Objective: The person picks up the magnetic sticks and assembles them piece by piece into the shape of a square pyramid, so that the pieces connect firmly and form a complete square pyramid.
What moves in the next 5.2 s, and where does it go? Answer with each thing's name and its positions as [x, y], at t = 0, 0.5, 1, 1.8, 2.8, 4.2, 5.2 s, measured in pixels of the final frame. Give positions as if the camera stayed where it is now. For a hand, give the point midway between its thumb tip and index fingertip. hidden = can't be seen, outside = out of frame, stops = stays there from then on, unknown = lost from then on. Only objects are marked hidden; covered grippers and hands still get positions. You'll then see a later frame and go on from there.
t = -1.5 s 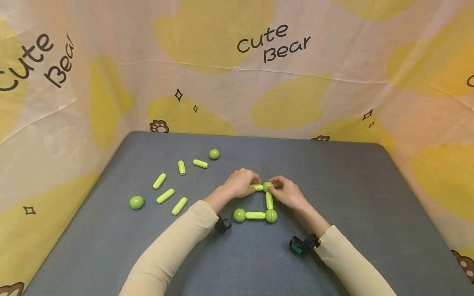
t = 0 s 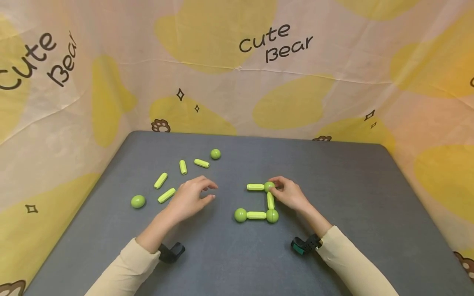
green magnetic ball: [138, 201] [138, 201] [138, 201] [138, 201] [198, 185] [241, 188] [242, 186]
left hand: [212, 194] [156, 189] [135, 190] [140, 197] [198, 183] [242, 187] [241, 185]

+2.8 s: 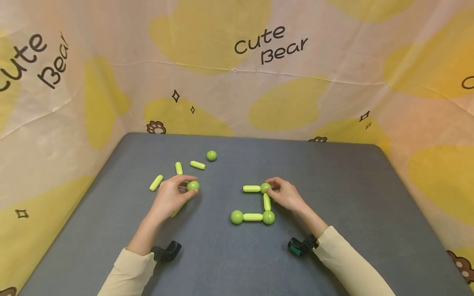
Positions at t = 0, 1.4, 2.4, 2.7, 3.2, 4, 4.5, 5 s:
green magnetic ball: [193, 187] [238, 189] stops
light green magnetic stick: [177, 208] [177, 208] [177, 208] [177, 208] [177, 208] [178, 206] [179, 205] [198, 199]
left hand: [193, 186] [238, 189] [237, 187] [224, 182] [186, 189] [178, 206] [179, 206] [198, 200]

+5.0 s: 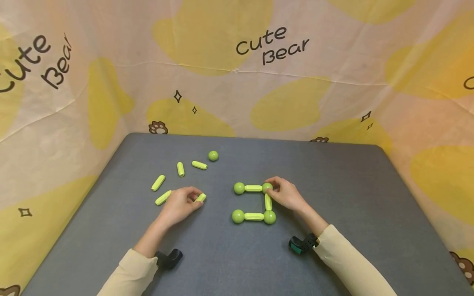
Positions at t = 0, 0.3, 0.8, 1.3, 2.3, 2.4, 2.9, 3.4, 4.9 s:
light green magnetic stick: [200, 199] [215, 197] [232, 196] [233, 195] [239, 198] [239, 198] stops
left hand: [199, 200] [213, 197] [230, 196] [231, 195] [236, 195] [237, 195] [235, 198] [236, 199] [161, 193]

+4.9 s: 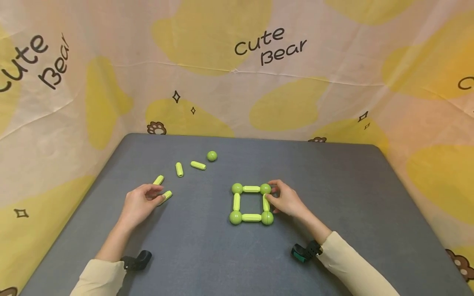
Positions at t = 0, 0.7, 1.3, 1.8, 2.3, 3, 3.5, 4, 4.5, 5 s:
light green magnetic stick: [164, 197] [164, 196] [180, 196] [200, 199] [225, 204] [237, 211] [237, 210] [236, 211] [237, 211] [244, 214]
green magnetic ball: [236, 218] [236, 218] [236, 218] [236, 218] [236, 218] [236, 218] [236, 218] [236, 218] [235, 220] [244, 223]
left hand: [160, 193] [164, 195] [178, 196] [199, 199] [223, 206] [235, 211] [235, 212] [224, 200] [233, 188] [233, 192]
right hand: [264, 191] [263, 191] [262, 190] [262, 191] [262, 191] [262, 191] [262, 191] [266, 196] [263, 214] [268, 208]

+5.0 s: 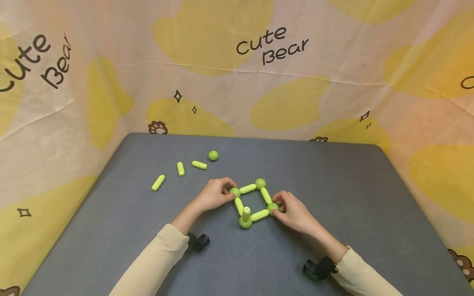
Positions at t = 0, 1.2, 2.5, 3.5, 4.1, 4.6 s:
light green magnetic stick: [246, 214] [257, 216] stops
light green magnetic stick: [159, 183] [159, 183] [161, 179] [175, 174] [208, 181] [228, 191]
green magnetic ball: [245, 223] [256, 225] stops
left hand: [234, 192] [228, 200] [156, 174] [173, 174] [205, 183] [226, 192]

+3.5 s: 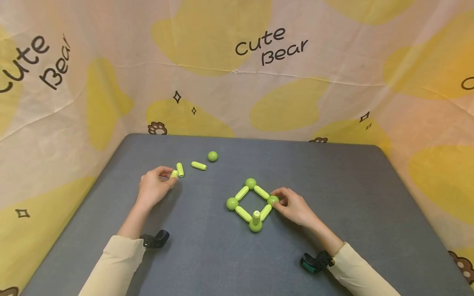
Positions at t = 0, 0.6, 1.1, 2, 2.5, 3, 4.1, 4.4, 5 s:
light green magnetic stick: [241, 193] [241, 193] [241, 193] [242, 193] [240, 198] [238, 201] [239, 206] [238, 210] [243, 218]
green magnetic ball: [232, 203] [232, 203] [232, 203] [232, 204] [234, 212] [240, 220] [244, 222] [246, 226] [257, 229]
light green magnetic stick: [243, 214] [243, 214] [243, 214] [243, 213] [249, 217] [256, 218] [258, 218] [260, 218] [267, 214]
light green magnetic stick: [256, 217] [256, 217] [256, 217] [256, 218] [266, 215] [272, 210] [275, 209] [275, 205] [275, 197]
light green magnetic stick: [173, 175] [207, 182] [227, 192] [232, 196] [235, 204] [240, 213] [244, 216] [247, 219] [258, 223]
green magnetic ball: [256, 226] [256, 226] [256, 226] [255, 226] [265, 224] [272, 217] [273, 216] [273, 212] [273, 204]
green magnetic ball: [273, 201] [273, 201] [273, 201] [273, 200] [270, 194] [263, 187] [262, 188] [257, 187] [249, 187]
green magnetic ball: [250, 183] [250, 183] [250, 183] [250, 183] [243, 185] [235, 191] [236, 194] [232, 198] [231, 209]
light green magnetic stick: [265, 212] [265, 212] [265, 212] [265, 212] [268, 205] [266, 201] [267, 200] [265, 198] [261, 195]
light green magnetic stick: [261, 192] [261, 192] [261, 192] [262, 192] [257, 190] [249, 190] [249, 191] [245, 192] [240, 198]
left hand: [172, 175] [204, 183] [225, 193] [230, 200] [232, 211] [237, 219] [234, 192] [231, 197] [230, 209]

